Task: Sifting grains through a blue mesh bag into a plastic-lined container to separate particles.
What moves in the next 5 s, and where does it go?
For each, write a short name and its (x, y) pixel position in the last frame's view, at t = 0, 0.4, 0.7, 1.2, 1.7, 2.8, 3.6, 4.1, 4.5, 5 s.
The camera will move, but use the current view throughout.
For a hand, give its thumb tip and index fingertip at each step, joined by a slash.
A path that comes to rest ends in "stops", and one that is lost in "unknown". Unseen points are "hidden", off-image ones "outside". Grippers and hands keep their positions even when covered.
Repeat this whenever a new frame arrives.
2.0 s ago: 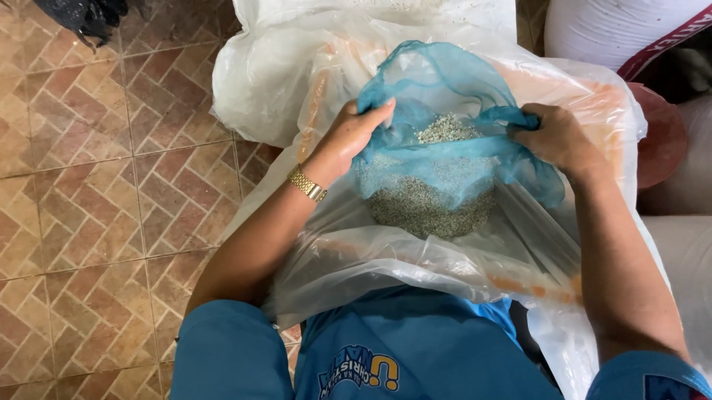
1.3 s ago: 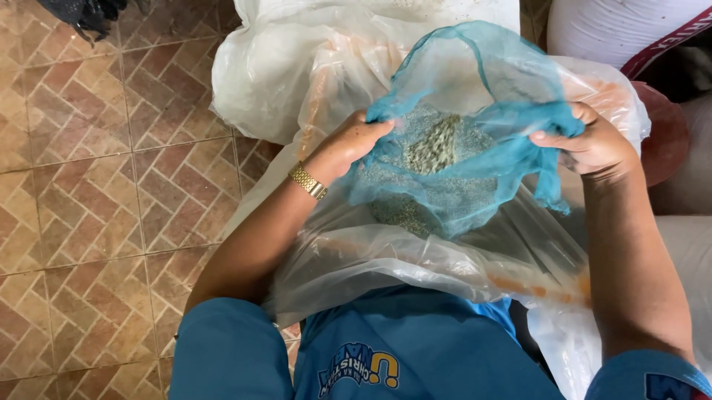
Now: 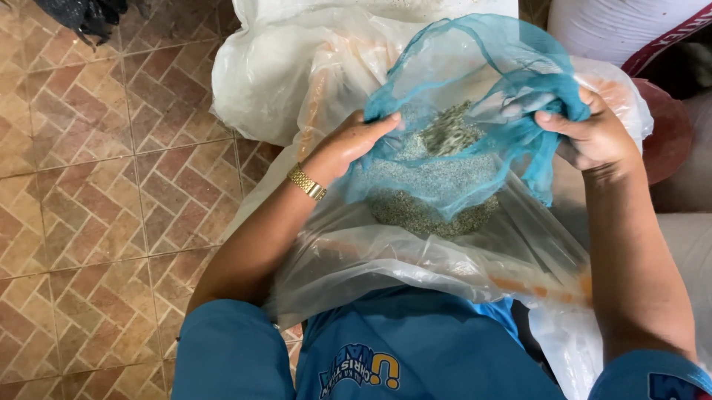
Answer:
blue mesh bag with grains: (463, 120) (473, 116) (446, 116) (438, 122) (445, 124) (451, 131) (454, 134) (459, 121) (449, 119) (449, 114)
left hand: (400, 114)/(407, 131) (398, 109)/(413, 119) (396, 97)/(420, 102) (393, 90)/(423, 95) (404, 114)/(420, 99) (377, 134)/(381, 141) (385, 130)/(407, 128) (392, 129)/(388, 128) (393, 98)/(384, 115) (382, 100)/(392, 107)
right hand: (537, 118)/(535, 100) (551, 123)/(539, 108) (508, 136)/(495, 119) (497, 145)/(483, 129) (502, 141)/(491, 128) (510, 121)/(508, 108) (521, 130)/(516, 126) (549, 117)/(548, 99) (512, 138)/(502, 113) (511, 117)/(508, 105)

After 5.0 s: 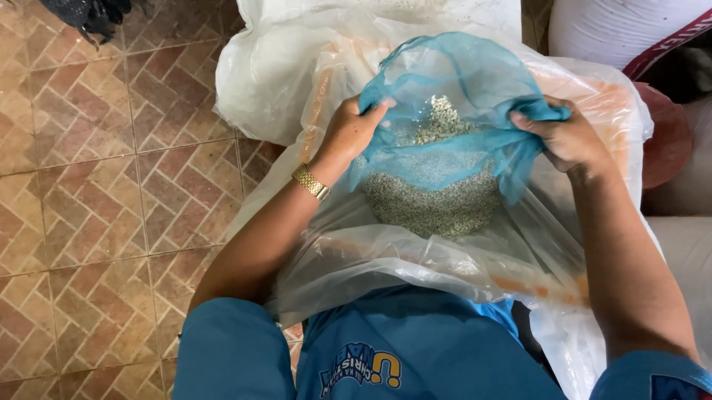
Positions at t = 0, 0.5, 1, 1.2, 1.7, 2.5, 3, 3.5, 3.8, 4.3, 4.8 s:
blue mesh bag with grains: (452, 116) (461, 117) (448, 117) (447, 122) (464, 131) (460, 126) (443, 128) (453, 122) (466, 123) (491, 124) (446, 132)
left hand: (386, 101)/(396, 108) (388, 100)/(400, 112) (395, 88)/(422, 87) (405, 81)/(423, 81) (402, 132)/(411, 119) (396, 111)/(407, 107) (406, 103)/(432, 91) (397, 92)/(421, 81) (401, 106)/(417, 101) (403, 116)/(416, 118) (407, 104)/(430, 96)
right hand: (513, 119)/(510, 107) (531, 122)/(533, 117) (503, 133)/(511, 134) (494, 143)/(498, 130) (523, 125)/(526, 132) (511, 136)/(513, 141) (493, 146)/(487, 138) (511, 131)/(498, 128) (543, 118)/(530, 116) (580, 103)/(560, 76) (495, 143)/(479, 130)

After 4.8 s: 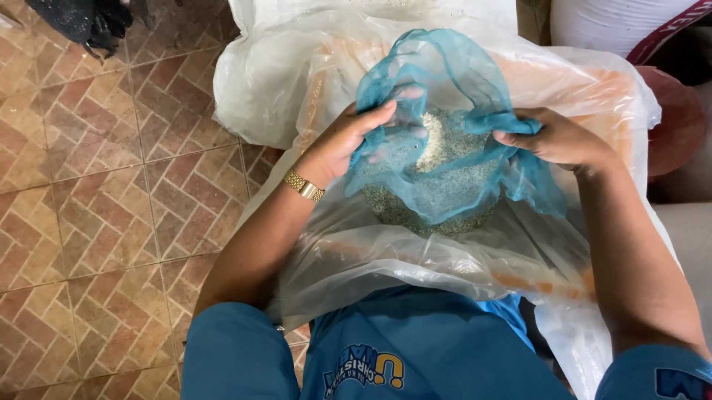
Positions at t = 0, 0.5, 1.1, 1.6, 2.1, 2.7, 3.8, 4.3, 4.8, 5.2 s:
blue mesh bag with grains: (441, 129) (436, 125) (481, 126) (446, 132) (441, 125) (480, 126) (438, 130) (484, 128) (445, 132) (436, 131)
left hand: (397, 104)/(421, 94) (386, 96)/(414, 84) (395, 126)/(393, 142) (398, 112)/(421, 110) (392, 101)/(420, 88) (396, 124)/(395, 140) (393, 101)/(421, 91) (397, 135)/(401, 126) (403, 115)/(431, 104) (393, 101)/(417, 86)
right hand: (492, 138)/(476, 125) (492, 132)/(484, 131) (563, 109)/(522, 120) (497, 133)/(491, 126) (497, 136)/(491, 130) (565, 113)/(538, 99) (487, 143)/(478, 135) (550, 120)/(527, 125) (498, 139)/(493, 136) (489, 148)/(482, 141)

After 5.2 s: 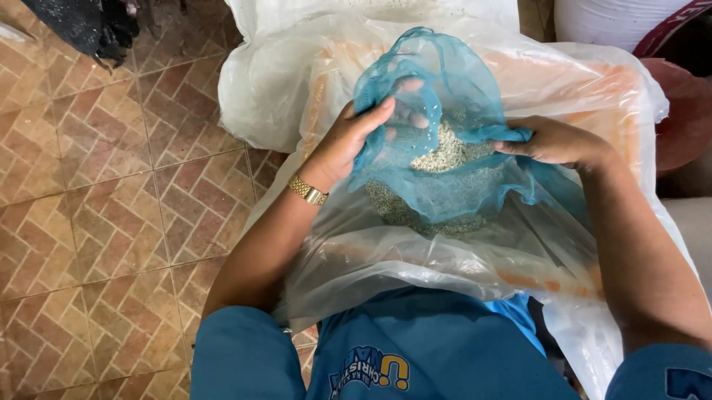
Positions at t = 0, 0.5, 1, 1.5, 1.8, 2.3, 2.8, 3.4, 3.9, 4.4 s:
blue mesh bag with grains: (438, 131) (466, 142) (464, 148) (461, 138) (463, 147) stops
left hand: (394, 103)/(418, 87) (376, 151)/(384, 158) (379, 160)/(392, 165) (375, 145)/(394, 135) (391, 155)/(407, 130) (379, 146)/(400, 122) (378, 146)/(393, 121) (377, 147)/(394, 123) (379, 147)/(393, 124) (383, 147)/(393, 123)
right hand: (492, 147)/(486, 141) (508, 141)/(501, 136) (521, 127)/(523, 83) (447, 172)/(435, 178) (432, 142)/(423, 131) (421, 166)/(427, 156) (433, 138)/(437, 136) (435, 146)/(439, 141) (423, 156)/(431, 144) (432, 138)/(440, 139)

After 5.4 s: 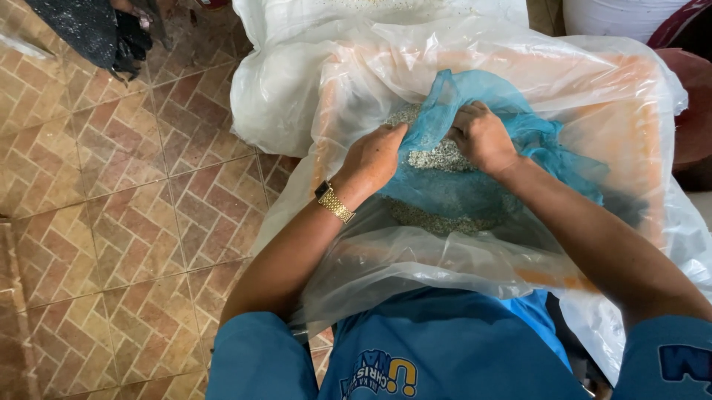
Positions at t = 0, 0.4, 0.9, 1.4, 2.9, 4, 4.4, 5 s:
right hand: (445, 135)/(454, 133) (464, 131)/(476, 135) (436, 144)/(447, 140) (447, 152)/(464, 146) (448, 136)/(458, 133) (446, 134)/(453, 132) (458, 159)/(461, 156) (459, 136)/(456, 134)

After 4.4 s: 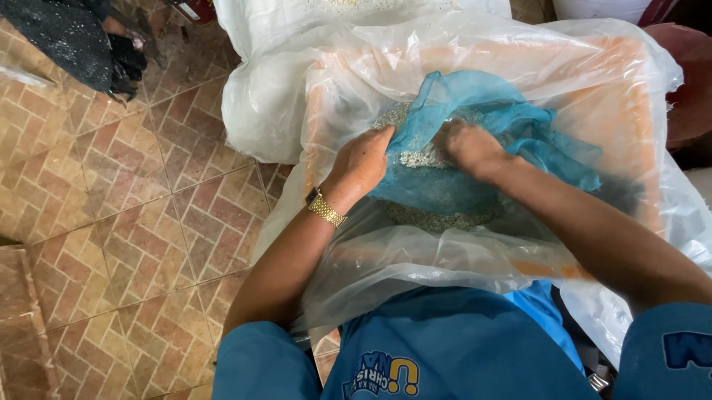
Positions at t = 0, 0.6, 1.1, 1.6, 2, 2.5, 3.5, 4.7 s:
right hand: (450, 155)/(453, 151) (449, 132)/(446, 130) (468, 136)/(468, 133) (434, 139)/(441, 134) (437, 129)/(444, 125) (441, 147)/(445, 137) (460, 133)/(456, 124) (435, 158)/(444, 148)

